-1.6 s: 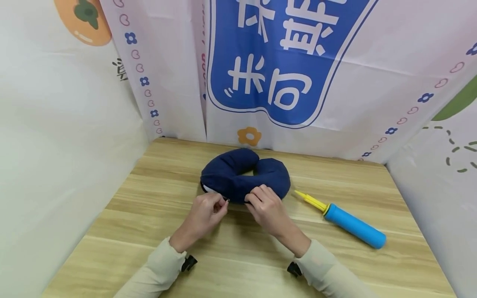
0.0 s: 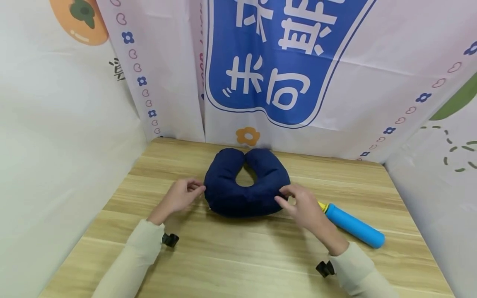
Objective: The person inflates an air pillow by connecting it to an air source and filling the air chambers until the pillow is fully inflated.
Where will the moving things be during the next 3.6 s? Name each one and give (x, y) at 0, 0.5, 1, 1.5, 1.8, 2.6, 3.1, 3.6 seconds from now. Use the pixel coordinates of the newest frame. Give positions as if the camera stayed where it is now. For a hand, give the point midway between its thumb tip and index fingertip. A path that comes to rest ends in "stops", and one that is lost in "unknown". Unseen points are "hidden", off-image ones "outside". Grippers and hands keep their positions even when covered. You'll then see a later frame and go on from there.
navy U-shaped neck pillow: (247, 185) (247, 186) (235, 190) (234, 194) (234, 195) (238, 198) (239, 196) (239, 199)
left hand: (198, 187) (203, 174) (193, 193) (180, 174) (188, 174) (187, 178) (190, 189) (188, 183)
right hand: (269, 196) (278, 195) (270, 180) (269, 199) (263, 202) (273, 203) (276, 191) (282, 204)

